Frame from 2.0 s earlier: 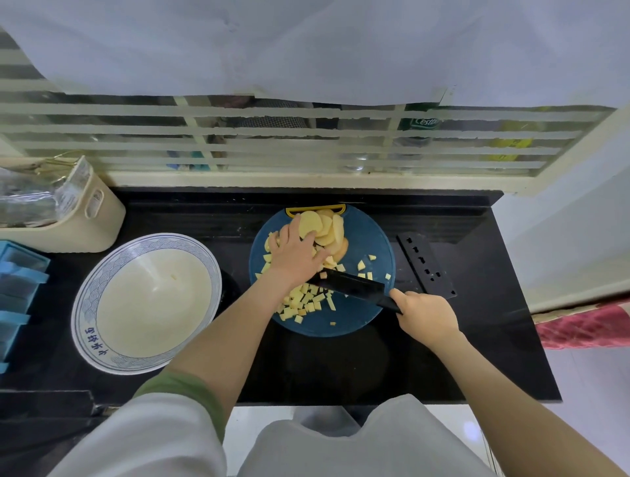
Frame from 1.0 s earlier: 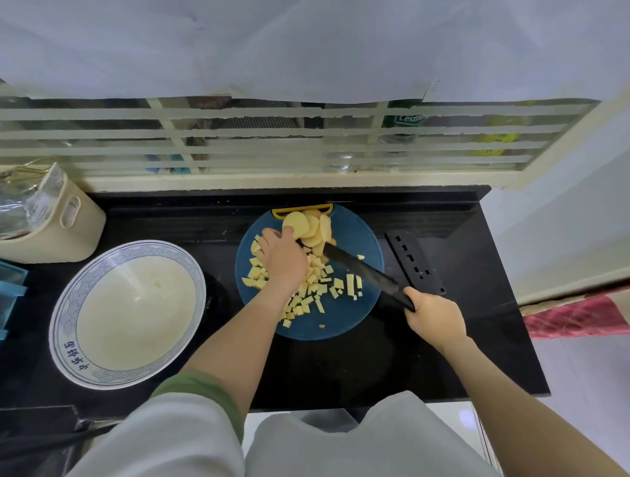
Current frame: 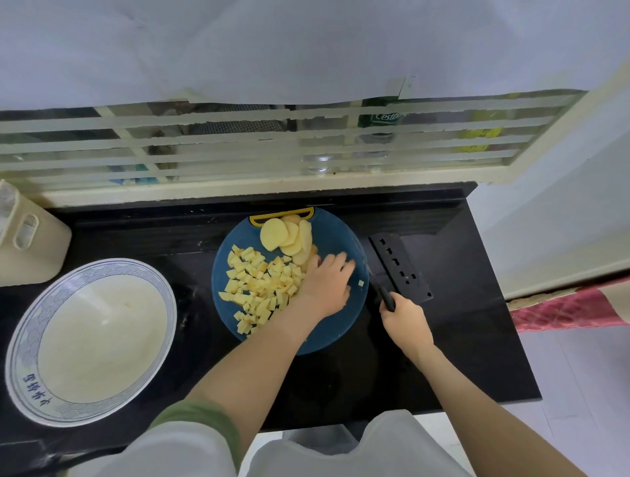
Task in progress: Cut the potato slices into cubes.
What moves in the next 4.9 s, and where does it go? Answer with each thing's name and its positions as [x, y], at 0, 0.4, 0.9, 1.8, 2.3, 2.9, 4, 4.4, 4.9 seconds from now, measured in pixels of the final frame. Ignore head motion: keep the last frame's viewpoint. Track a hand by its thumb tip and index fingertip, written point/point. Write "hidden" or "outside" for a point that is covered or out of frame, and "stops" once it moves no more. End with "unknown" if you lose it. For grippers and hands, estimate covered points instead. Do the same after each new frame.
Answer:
black kitchen knife: [372, 272] [357, 275] [335, 285] [350, 247] [374, 255] [365, 261] [355, 258] [348, 258] [349, 254]
stack of potato slices: [275, 233] [275, 233] [275, 233] [279, 235] [338, 262] [340, 265] [339, 262] stops
left hand: [349, 282]/[351, 255] [335, 291]/[335, 272] [315, 277]/[311, 275] [280, 248]/[281, 216] [351, 263]/[331, 246] [342, 275]/[340, 243] [340, 267]/[333, 242] [334, 263]/[332, 245] [334, 265]/[331, 246]
right hand: [384, 303]/[381, 311] [374, 314]/[370, 319] [344, 327]/[339, 333] [361, 291]/[359, 296] [377, 305]/[373, 309] [365, 304]/[361, 308] [360, 298]/[353, 305] [355, 301]/[348, 308] [353, 294]/[345, 301]

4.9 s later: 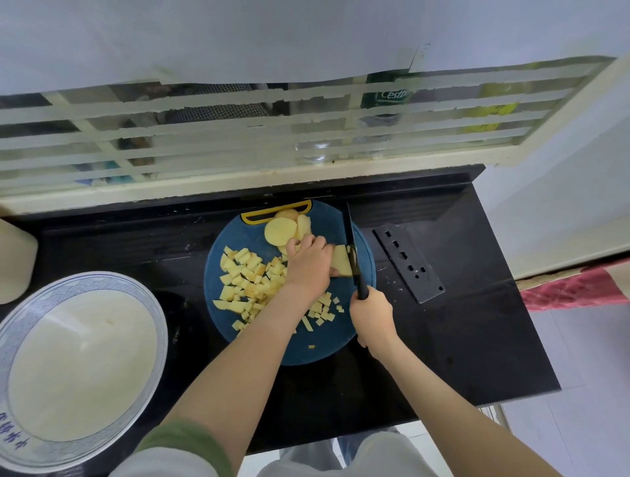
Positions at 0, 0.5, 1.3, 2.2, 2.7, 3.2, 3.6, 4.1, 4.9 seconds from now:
black kitchen knife: [353, 251] [349, 255] [347, 245] [342, 246] [338, 251] [349, 243] [345, 252] [341, 253] [360, 281]
stack of potato slices: [339, 261] [338, 260] [337, 260] [337, 258] [337, 259] [343, 257] [346, 259] [343, 258] [356, 269]
left hand: [338, 263]/[332, 242] [340, 261]/[326, 244] [333, 260]/[326, 248] [329, 256]/[323, 249] [329, 255]/[321, 251] [332, 254]/[328, 253] [329, 255]/[330, 256] [318, 254]/[330, 252] [355, 257]/[365, 240]
right hand: [360, 294]/[353, 302] [357, 299]/[350, 306] [354, 288]/[350, 298] [353, 289]/[347, 298] [351, 297]/[344, 295] [354, 287]/[350, 296] [357, 296]/[353, 305] [357, 299]/[352, 305] [382, 300]/[378, 293]

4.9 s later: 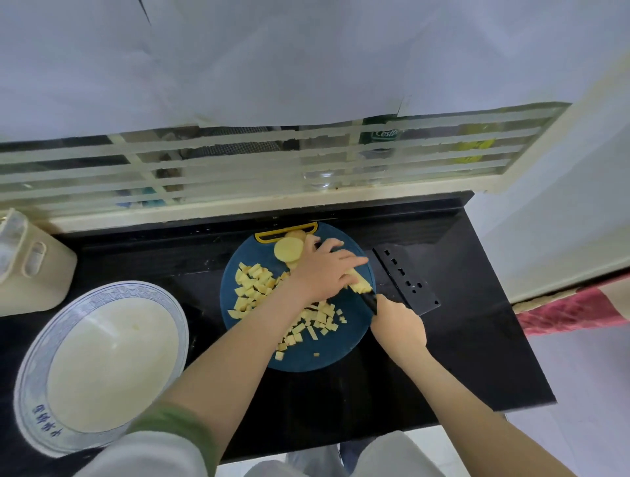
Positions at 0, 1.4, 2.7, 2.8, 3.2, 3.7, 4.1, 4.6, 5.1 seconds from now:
black kitchen knife: [361, 294] [368, 298] [390, 264] [388, 263] [382, 267] [378, 266] [378, 271] [365, 269] [378, 266]
left hand: [356, 270]/[365, 256] [358, 300]/[356, 278] [364, 281]/[350, 264] [364, 283]/[353, 264] [344, 269]/[351, 258] [317, 282]/[317, 270] [342, 256]/[333, 247] [324, 262]/[343, 258] [344, 298]/[337, 281]
right hand: [381, 311]/[378, 305] [396, 309]/[390, 293] [399, 303]/[394, 310] [396, 304]/[391, 309] [392, 304]/[387, 306] [389, 303]/[384, 308] [385, 308]/[382, 315] [371, 307]/[367, 311] [384, 304]/[380, 311]

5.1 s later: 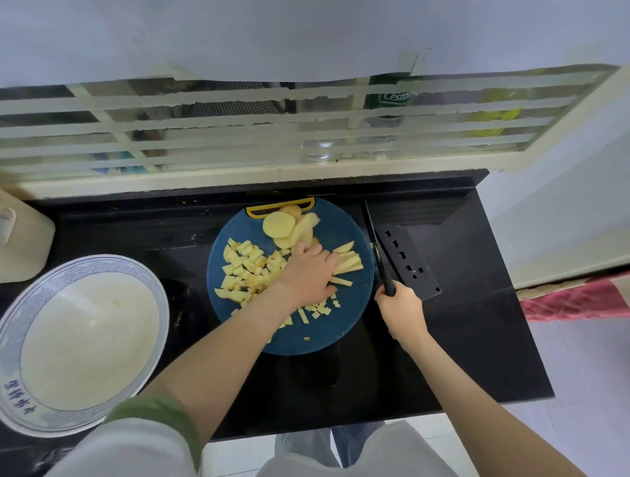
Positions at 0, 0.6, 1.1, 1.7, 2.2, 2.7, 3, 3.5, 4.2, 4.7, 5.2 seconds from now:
black kitchen knife: [377, 249] [370, 259] [376, 245] [361, 244] [361, 252] [375, 254] [363, 254] stops
left hand: [339, 282]/[332, 263] [335, 256]/[335, 251] [341, 230]/[345, 230] [313, 243]/[327, 235] [325, 235]/[322, 235] [352, 265]/[343, 252] [352, 266]/[342, 238] [351, 265]/[343, 238] [352, 265]/[344, 236] [350, 266]/[344, 237] [345, 264]/[337, 237]
right hand: [381, 289]/[377, 296] [381, 297]/[376, 302] [385, 284]/[380, 289] [371, 283]/[369, 289] [365, 293]/[361, 298] [377, 297]/[372, 304] [368, 299]/[363, 304] [365, 297]/[361, 303] [368, 308]/[359, 312] [367, 306]/[358, 309] [366, 300]/[357, 308]

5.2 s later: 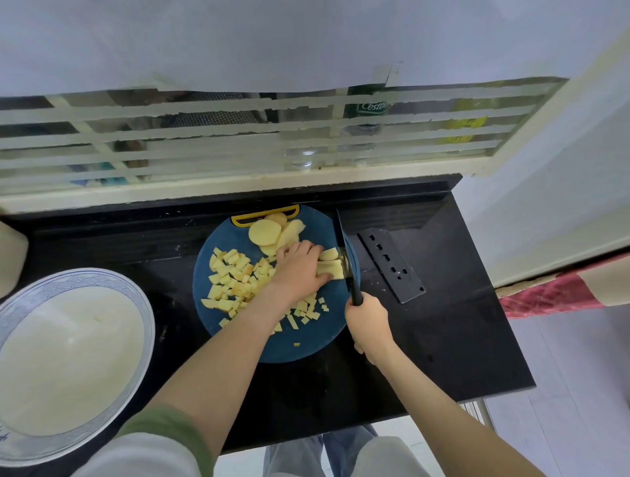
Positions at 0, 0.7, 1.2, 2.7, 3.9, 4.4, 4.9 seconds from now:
black kitchen knife: [345, 259] [335, 259] [337, 253] [333, 262] [340, 256] [327, 263] [331, 262]
stack of potato slices: [331, 267] [325, 266] [323, 269] [322, 272] [317, 267] [317, 266] [315, 262]
left hand: [332, 268]/[323, 242] [325, 262]/[322, 245] [318, 260]/[316, 255] [318, 276]/[311, 255] [326, 281]/[320, 257] [323, 272]/[318, 250] [326, 273]/[313, 241]
right hand: [354, 303]/[345, 311] [347, 305]/[340, 308] [345, 296]/[338, 305] [338, 308]/[334, 316] [345, 304]/[341, 311] [335, 307]/[332, 315] [338, 306]/[333, 314]

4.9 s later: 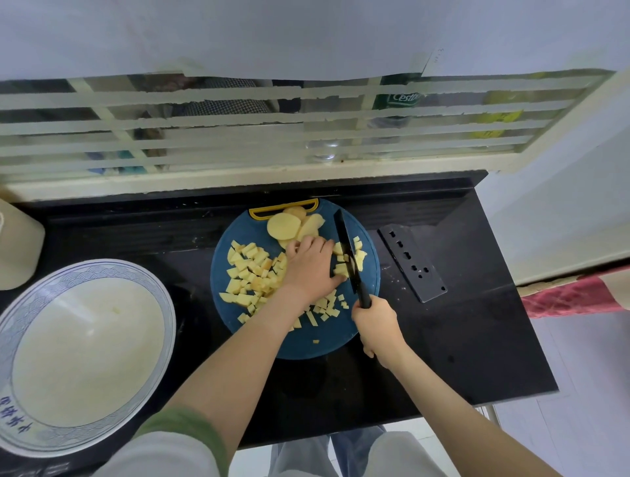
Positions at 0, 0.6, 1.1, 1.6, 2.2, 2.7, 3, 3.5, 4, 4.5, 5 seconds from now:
black kitchen knife: [351, 259] [348, 258] [352, 252] [375, 251] [358, 270] [339, 286] [331, 302] [324, 310] [315, 307] [374, 255] [361, 268]
stack of potato slices: [346, 261] [349, 256] [355, 262] [357, 277] [357, 277] [337, 277] [332, 273] stops
left hand: [346, 270]/[333, 236] [345, 268]/[334, 239] [343, 269]/[336, 243] [336, 258]/[339, 244] [326, 265]/[323, 266] [312, 253]/[311, 242] [319, 276]/[316, 274] [328, 287]/[322, 271] [293, 273]/[288, 254] [277, 248]/[284, 236] [314, 256]/[319, 239]
right hand: [358, 304]/[353, 312] [360, 307]/[353, 311] [363, 302]/[359, 306] [379, 291]/[377, 301] [376, 305]/[370, 313] [380, 310]/[377, 296] [370, 309]/[359, 298] [360, 312]/[353, 303] [369, 314]/[364, 307] [398, 297]/[392, 301] [380, 309]/[374, 315]

